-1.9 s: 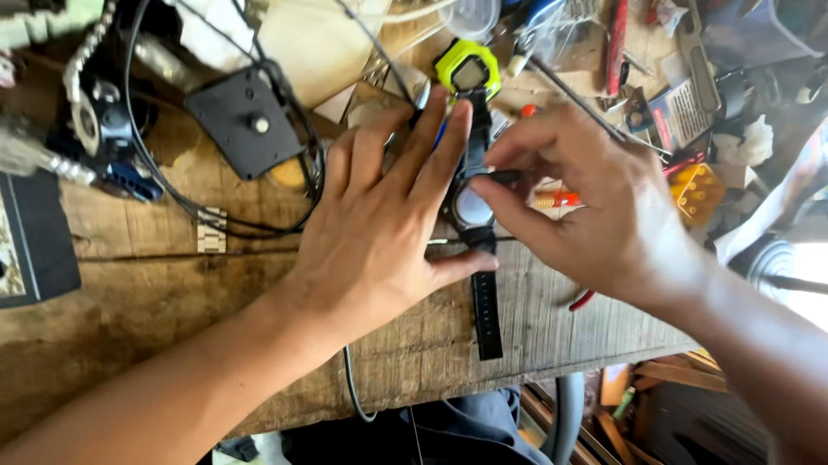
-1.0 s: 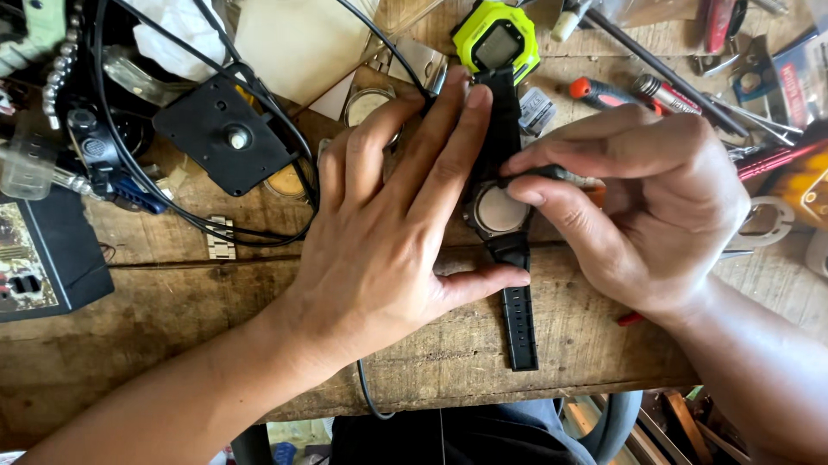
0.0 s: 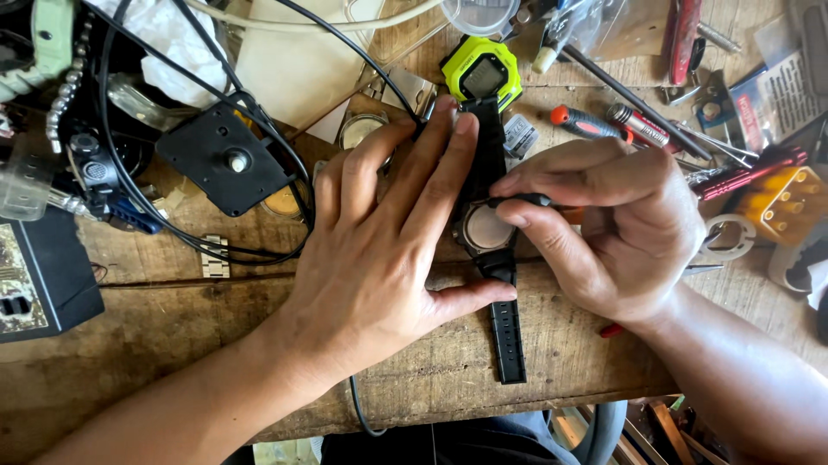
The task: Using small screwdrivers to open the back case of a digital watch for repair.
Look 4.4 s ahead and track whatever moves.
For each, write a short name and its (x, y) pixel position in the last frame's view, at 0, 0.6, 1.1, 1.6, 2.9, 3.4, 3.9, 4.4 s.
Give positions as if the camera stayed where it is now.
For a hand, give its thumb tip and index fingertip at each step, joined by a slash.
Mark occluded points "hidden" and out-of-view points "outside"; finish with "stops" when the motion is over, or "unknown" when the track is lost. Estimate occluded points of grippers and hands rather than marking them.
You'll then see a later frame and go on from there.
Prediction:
small black precision screwdriver: (525, 200) (526, 206) (504, 211) (498, 216) hidden hidden hidden hidden
left hand: (516, 302)/(461, 124) (519, 302)/(465, 124) (511, 309)/(458, 128) (508, 312)/(454, 130) (501, 303)/(459, 146) (497, 299)/(457, 143) (498, 302)/(454, 137) (502, 306)/(452, 140)
right hand: (510, 215)/(532, 190) (506, 222)/(575, 203) (481, 230)/(532, 216) (478, 231)/(519, 208) (491, 216)/(582, 241) (483, 216)/(580, 262) (491, 242)/(532, 218) (514, 199)/(524, 216)

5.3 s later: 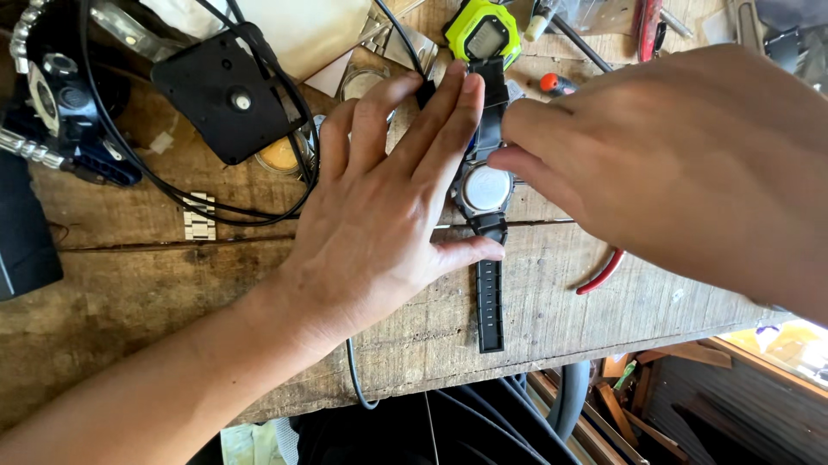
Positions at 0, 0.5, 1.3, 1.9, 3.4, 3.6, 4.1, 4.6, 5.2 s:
orange screwdriver with yellow cap: hidden hidden hidden (577, 184) (578, 132) (573, 130) (567, 138) (567, 145) (559, 177)
left hand: (499, 264)/(471, 83) (503, 259)/(471, 83) (496, 261)/(464, 88) (511, 269)/(477, 84) (516, 270)/(481, 89) (515, 272)/(480, 91) (514, 275)/(480, 90) (515, 276)/(477, 91) (511, 273)/(480, 99)
right hand: (510, 163)/(585, 155) (502, 162)/(592, 171) (514, 154)/(533, 174) (617, 145)/(627, 120) (563, 145)/(592, 110) (554, 144)/(590, 109) (541, 153)/(573, 116) (538, 161)/(576, 120) (512, 198)/(556, 170)

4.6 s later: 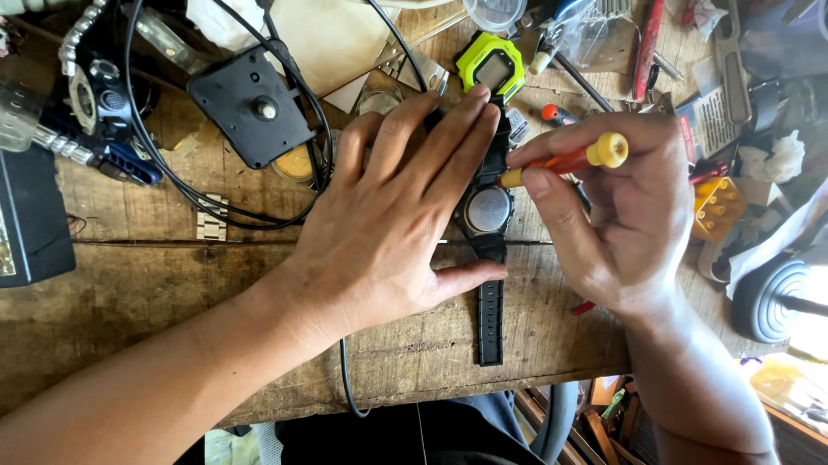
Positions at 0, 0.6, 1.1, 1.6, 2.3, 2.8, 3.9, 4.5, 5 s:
orange screwdriver with yellow cap: (564, 163) (556, 191) (531, 193) (530, 183) (518, 184) (509, 185) hidden (509, 178) hidden
left hand: (511, 285)/(485, 111) (507, 282)/(487, 118) (507, 277)/(492, 120) (509, 277)/(492, 120) (503, 280)/(491, 125) (497, 276)/(488, 122) (505, 275)/(494, 108) (504, 276)/(483, 139) (502, 276)/(491, 120)
right hand: (538, 176)/(573, 141) (512, 208)/(554, 185) (482, 204)/(613, 244) (509, 191)/(592, 210) (547, 199)/(533, 216) (496, 203)/(555, 210) (497, 191)/(550, 197) (501, 193)/(511, 175) (531, 187)/(529, 208)

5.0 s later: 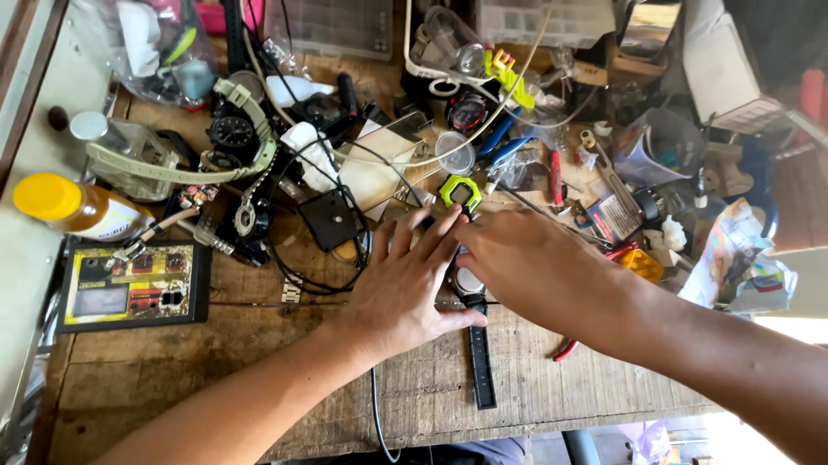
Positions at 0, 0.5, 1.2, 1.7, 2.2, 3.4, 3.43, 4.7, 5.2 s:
right hand: (491, 258)/(493, 273) (467, 266)/(468, 255) (462, 263)/(498, 255) (495, 266)/(501, 278) (469, 263)/(485, 262) (493, 255)/(511, 269) (485, 258)/(504, 264) (512, 265)/(490, 274) (474, 262)/(509, 272)

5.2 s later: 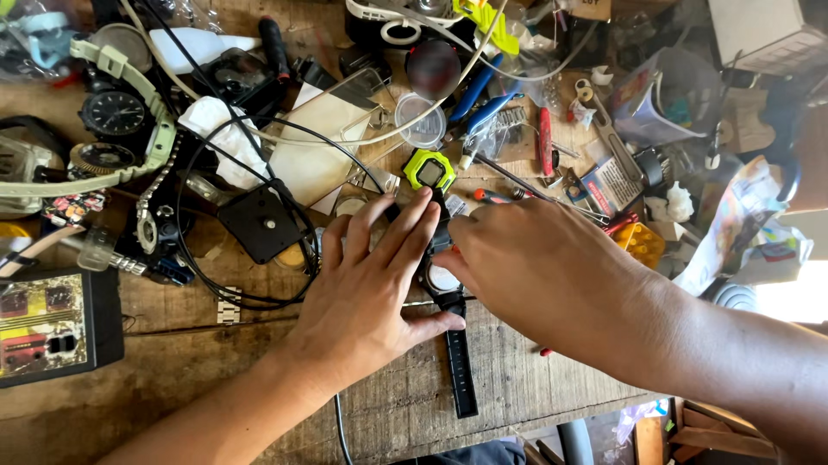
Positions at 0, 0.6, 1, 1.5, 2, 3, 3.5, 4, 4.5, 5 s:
right hand: (443, 259)/(485, 267) (474, 272)/(473, 276) (468, 266)/(484, 279) (482, 256)/(474, 272) (485, 265)/(446, 259) (492, 265)/(472, 279) (529, 300)/(464, 275) (496, 264)/(453, 275) (489, 266)/(478, 282) (466, 297)/(448, 267)

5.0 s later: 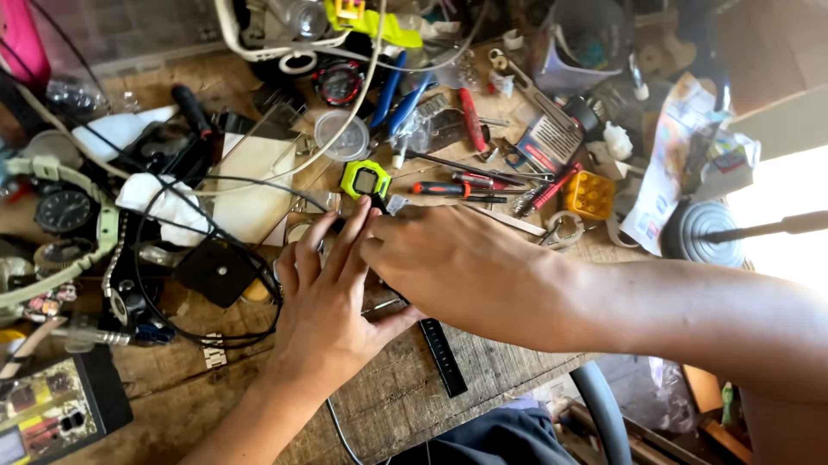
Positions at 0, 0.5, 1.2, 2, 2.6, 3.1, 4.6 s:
right hand: (412, 289)/(386, 266) (395, 266)/(381, 263) (425, 257)/(374, 274) (416, 263)/(388, 276) (398, 278)/(404, 271) (371, 276)/(403, 247) (387, 276)/(381, 246)

